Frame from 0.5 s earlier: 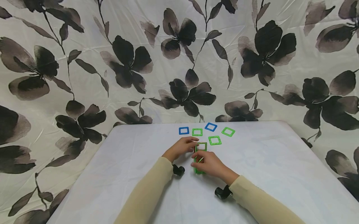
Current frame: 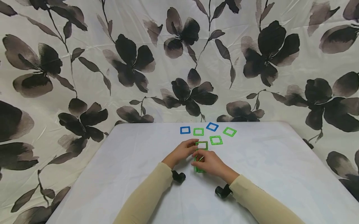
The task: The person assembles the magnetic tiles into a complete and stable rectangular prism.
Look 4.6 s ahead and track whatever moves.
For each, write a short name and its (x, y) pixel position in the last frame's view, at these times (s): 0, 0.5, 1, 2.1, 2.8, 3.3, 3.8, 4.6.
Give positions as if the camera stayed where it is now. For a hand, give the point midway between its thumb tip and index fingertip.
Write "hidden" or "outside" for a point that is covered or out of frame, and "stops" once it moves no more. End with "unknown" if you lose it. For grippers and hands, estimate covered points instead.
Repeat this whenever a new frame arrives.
green square magnetic tile: (216, 141) (216, 141) (216, 141) (214, 140) (216, 142) (215, 145) (216, 148) (214, 152)
right hand: (187, 159) (197, 151) (206, 145) (209, 143) (211, 145) (209, 144) (207, 145) (206, 145)

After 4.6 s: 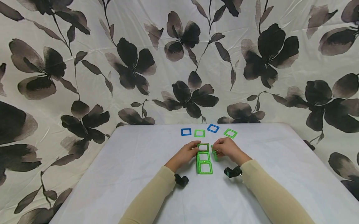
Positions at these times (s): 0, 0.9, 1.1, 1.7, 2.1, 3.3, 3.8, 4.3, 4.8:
right hand: (207, 146) (204, 147) (204, 146) (204, 146) (204, 146) (204, 146) (205, 145) (210, 144) (218, 140)

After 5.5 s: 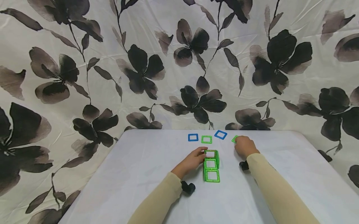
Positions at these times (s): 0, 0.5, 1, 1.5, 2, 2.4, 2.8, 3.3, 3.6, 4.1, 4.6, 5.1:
green square magnetic tile: (236, 139) (236, 144) (235, 146) (235, 154) (233, 159) (233, 164) (230, 168) (225, 170) (223, 171) stops
right hand: (231, 144) (232, 146) (231, 149) (229, 154) (226, 159) (224, 161) (221, 162) (218, 165) (216, 166) (214, 165) stops

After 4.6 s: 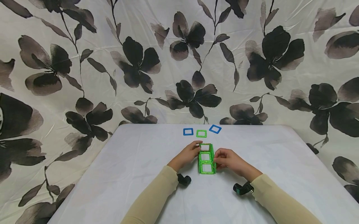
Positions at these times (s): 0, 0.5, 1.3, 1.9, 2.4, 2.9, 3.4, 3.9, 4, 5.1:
right hand: (208, 158) (208, 158) (207, 155) (206, 155) (206, 155) (205, 153) (205, 152) (206, 151) (207, 149) (204, 142)

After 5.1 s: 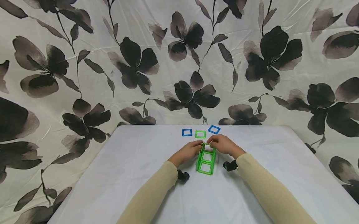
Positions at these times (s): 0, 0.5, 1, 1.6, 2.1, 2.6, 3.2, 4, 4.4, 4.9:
green square magnetic tile: (214, 154) (217, 156) (220, 160) (218, 162) stops
green square magnetic tile: (213, 166) (213, 166) (211, 167) (204, 165) stops
left hand: (197, 143) (193, 149) (193, 154) (193, 156) (192, 154) (193, 153) (193, 154) (193, 153) (192, 151) (193, 139)
right hand: (203, 143) (207, 144) (213, 146) (215, 149) (216, 150) (214, 148) (214, 148) (217, 149) stops

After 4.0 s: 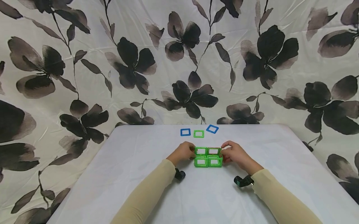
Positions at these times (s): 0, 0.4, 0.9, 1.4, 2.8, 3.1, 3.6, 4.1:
green square magnetic tile: (199, 134) (199, 134) (199, 134) (200, 133) (196, 133) (193, 134) (191, 140) (189, 145)
left hand: (191, 153) (190, 151) (191, 139) (193, 132) (193, 134) (190, 135) (188, 140) (186, 145)

